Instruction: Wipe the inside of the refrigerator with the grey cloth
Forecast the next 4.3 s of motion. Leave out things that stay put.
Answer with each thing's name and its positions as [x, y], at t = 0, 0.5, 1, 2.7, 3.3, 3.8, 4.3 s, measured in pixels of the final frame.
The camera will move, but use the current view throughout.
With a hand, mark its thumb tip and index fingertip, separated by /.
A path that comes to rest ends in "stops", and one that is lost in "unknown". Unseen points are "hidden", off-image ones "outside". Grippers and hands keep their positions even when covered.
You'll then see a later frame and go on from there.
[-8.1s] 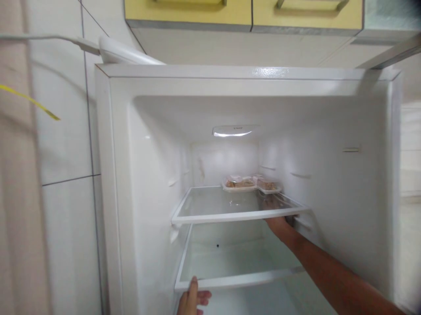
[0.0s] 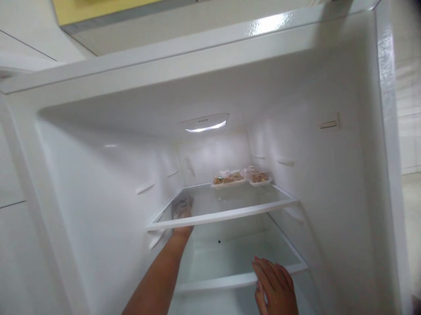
grey patterned cloth: hidden hidden [161, 249] [186, 249] [174, 241] [184, 215] [190, 197]
right hand: [264, 281]/[253, 266] [263, 282]/[251, 266] [268, 288]/[252, 267] [274, 223]/[264, 202] [276, 222]/[265, 204] [276, 219]/[266, 203] [275, 218]/[266, 202]

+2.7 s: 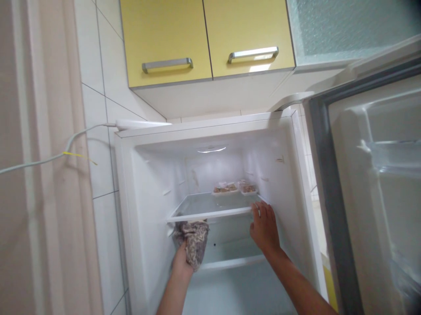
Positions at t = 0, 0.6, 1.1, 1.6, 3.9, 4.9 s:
grey patterned cloth: [193, 240] [188, 230] [193, 213] [197, 201] [242, 213] hidden
left hand: [193, 232]/[200, 231] [172, 221]/[177, 209] unknown

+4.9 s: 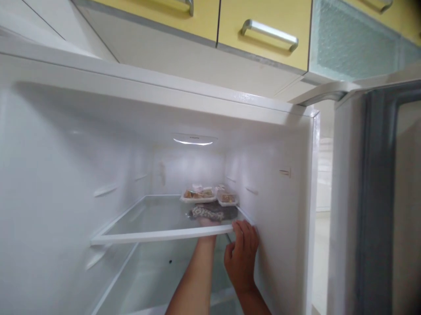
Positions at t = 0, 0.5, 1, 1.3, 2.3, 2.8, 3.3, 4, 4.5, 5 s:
grey patterned cloth: hidden hidden [139, 236] [134, 277] [201, 197] [187, 221] [140, 222] [227, 230] [222, 229] [191, 227]
right hand: [237, 245]/[233, 225] [236, 244]/[233, 225] [234, 245]/[233, 226] [236, 249]/[231, 228] [203, 215]/[198, 199] [181, 218]/[186, 215] [127, 224]/[137, 221] [216, 226]/[218, 219] [211, 245]/[215, 217] [180, 237]/[183, 220]

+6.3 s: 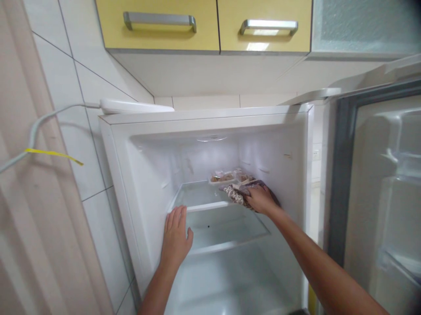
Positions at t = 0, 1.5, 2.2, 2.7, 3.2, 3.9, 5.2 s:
grey patterned cloth: [250, 192] [192, 183] [203, 205] [249, 193] [232, 191] [246, 190] [227, 194]
left hand: [186, 226]/[187, 208] [187, 225]/[185, 210] [185, 226]/[185, 216] [186, 226]/[190, 224] [186, 226]/[189, 225] stops
right hand: [246, 195]/[243, 192] [183, 190]/[186, 185] [201, 209]/[198, 204] [240, 197]/[241, 194] [225, 195]/[224, 192] [238, 192]/[239, 193] [223, 198]/[223, 192]

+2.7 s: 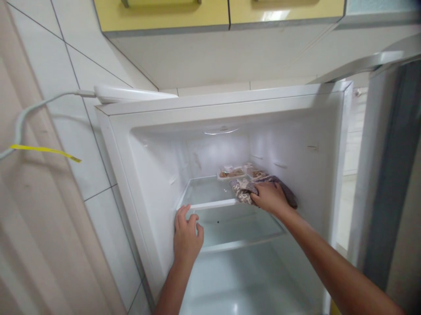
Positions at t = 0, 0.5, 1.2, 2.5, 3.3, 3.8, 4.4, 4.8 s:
grey patterned cloth: [262, 190] [243, 187] [258, 186] [237, 190] [214, 199] [194, 185] [194, 188] [224, 197]
right hand: [252, 194]/[252, 190] [235, 191]/[233, 188] [250, 189]/[250, 189] [233, 195]/[233, 188] [211, 203]/[211, 193] [188, 191]/[191, 184] [186, 194]/[190, 188] [223, 202]/[222, 196]

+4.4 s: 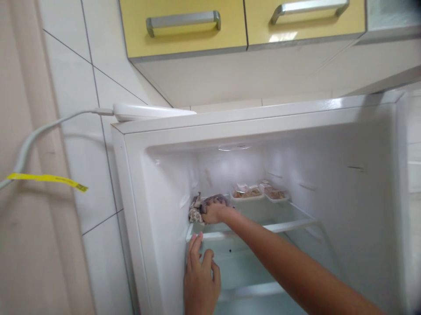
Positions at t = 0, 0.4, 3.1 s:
grey patterned cloth: [207, 208] [244, 223] [187, 186]
left hand: [208, 260]/[214, 258] [206, 261]/[213, 261] [203, 198]/[202, 194]
right hand: [199, 216]/[202, 208] [243, 231]/[240, 221] [280, 226]/[274, 219]

